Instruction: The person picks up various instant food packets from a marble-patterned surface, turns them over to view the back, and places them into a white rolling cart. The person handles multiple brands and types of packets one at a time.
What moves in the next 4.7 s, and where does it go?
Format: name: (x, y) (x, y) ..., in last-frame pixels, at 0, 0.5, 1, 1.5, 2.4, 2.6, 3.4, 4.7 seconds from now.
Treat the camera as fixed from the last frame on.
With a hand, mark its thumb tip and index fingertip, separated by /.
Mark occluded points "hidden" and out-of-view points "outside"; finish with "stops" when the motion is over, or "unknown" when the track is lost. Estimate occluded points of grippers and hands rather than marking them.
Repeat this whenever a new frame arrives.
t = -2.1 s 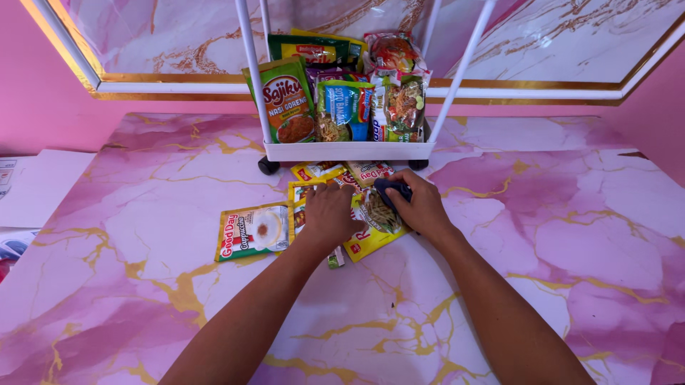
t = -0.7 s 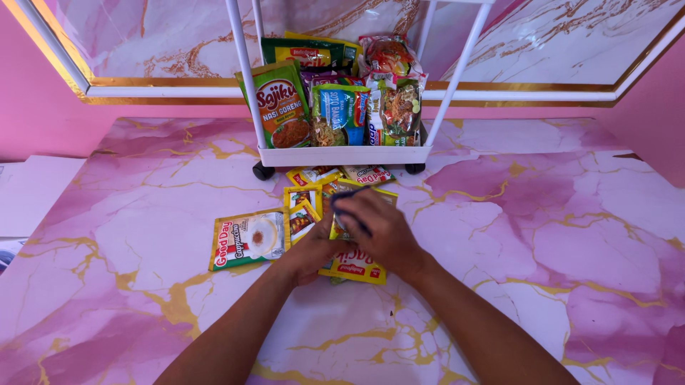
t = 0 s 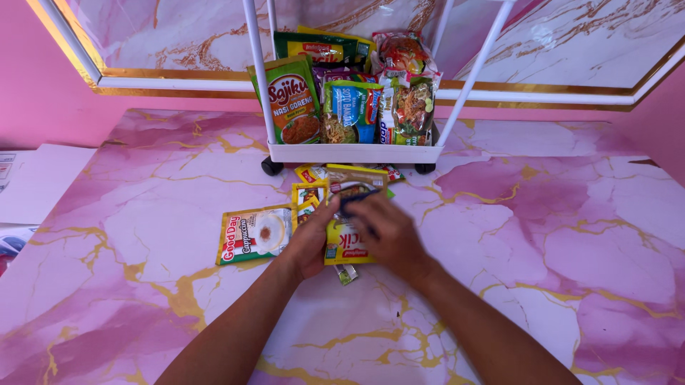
yellow Racik seasoning packet: (354, 214) (333, 199) (328, 199) (351, 213) (347, 208) (359, 213) (366, 218) (354, 211)
dark blue cloth: (355, 205) (329, 229) (363, 206) (395, 211) (363, 205) (343, 208) (414, 216) (390, 192)
left hand: (335, 200)/(355, 201) (301, 189)/(331, 186) (296, 190)/(328, 186) (319, 196)/(339, 196) (316, 192)/(349, 193) (323, 193)/(356, 199) (326, 195)/(356, 198) (338, 215)/(338, 219)
right hand: (353, 223)/(350, 208) (338, 250)/(329, 236) (352, 225)/(346, 210) (379, 196)/(379, 185) (359, 221)/(352, 203) (346, 222)/(343, 204) (400, 187)/(393, 181) (381, 194)/(384, 153)

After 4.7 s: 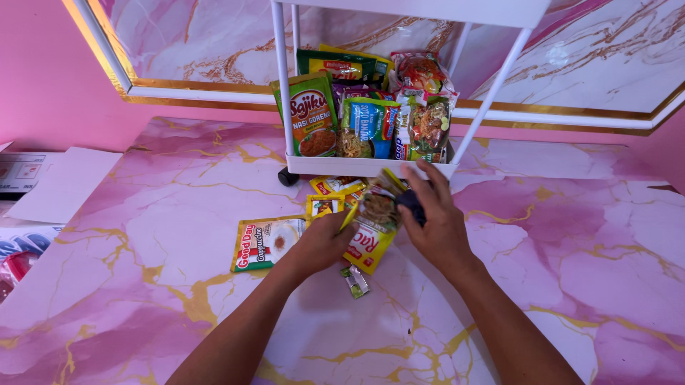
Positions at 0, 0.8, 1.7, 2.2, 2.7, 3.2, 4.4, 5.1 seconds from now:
yellow Racik seasoning packet: (374, 222) (359, 124) (301, 102) (314, 112) (322, 123) stops
dark blue cloth: (411, 205) (373, 167) (316, 147) (331, 159) (346, 172) (361, 184) (422, 238) (408, 218)
green Sajiku nasi goreng packet: hidden (363, 215) (363, 215) (363, 215) (363, 215) (363, 215) (378, 237) (388, 255)
pair of small yellow sachets: (323, 210) (323, 210) (323, 210) (323, 210) (323, 210) (323, 210) (303, 213) (304, 215)
left hand: (356, 226)/(355, 229) (282, 145)/(283, 140) (279, 109)/(280, 107) (284, 119)/(280, 116) (283, 135)/(283, 133) (297, 180)/(286, 168) (366, 244)/(349, 217) (379, 253)/(381, 213)
right hand: (401, 207)/(407, 168) (385, 132)/(387, 138) (320, 128)/(332, 106) (331, 153)/(330, 133) (333, 153)/(330, 138) (357, 173)/(358, 164) (403, 214)/(409, 215) (382, 212)/(381, 202)

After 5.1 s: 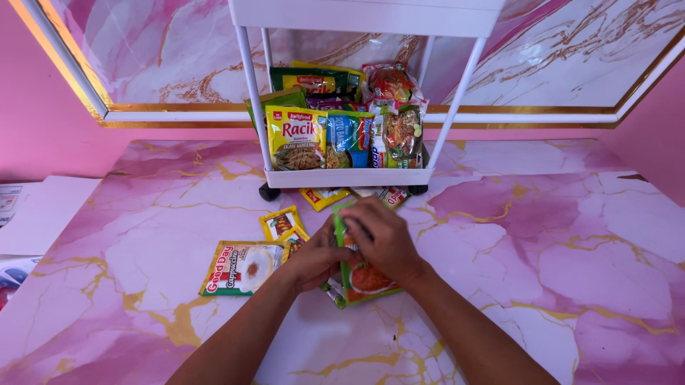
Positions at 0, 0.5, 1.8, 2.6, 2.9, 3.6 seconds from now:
dark blue cloth: (384, 221) (367, 203) (325, 225) (325, 231) (334, 219) (362, 214)
green Sajiku nasi goreng packet: (366, 260) (365, 253) (356, 221) (348, 218) (343, 223) (330, 220)
left hand: (358, 258)/(358, 218) (360, 247)/(367, 230) (302, 202)/(354, 205) (297, 201)/(345, 201) (299, 203)/(344, 203) (293, 203)/(333, 197)
right hand: (354, 218)/(353, 208) (352, 203)/(352, 190) (326, 234)/(319, 211) (324, 243)/(314, 226) (343, 230)/(335, 209) (357, 216)/(351, 196)

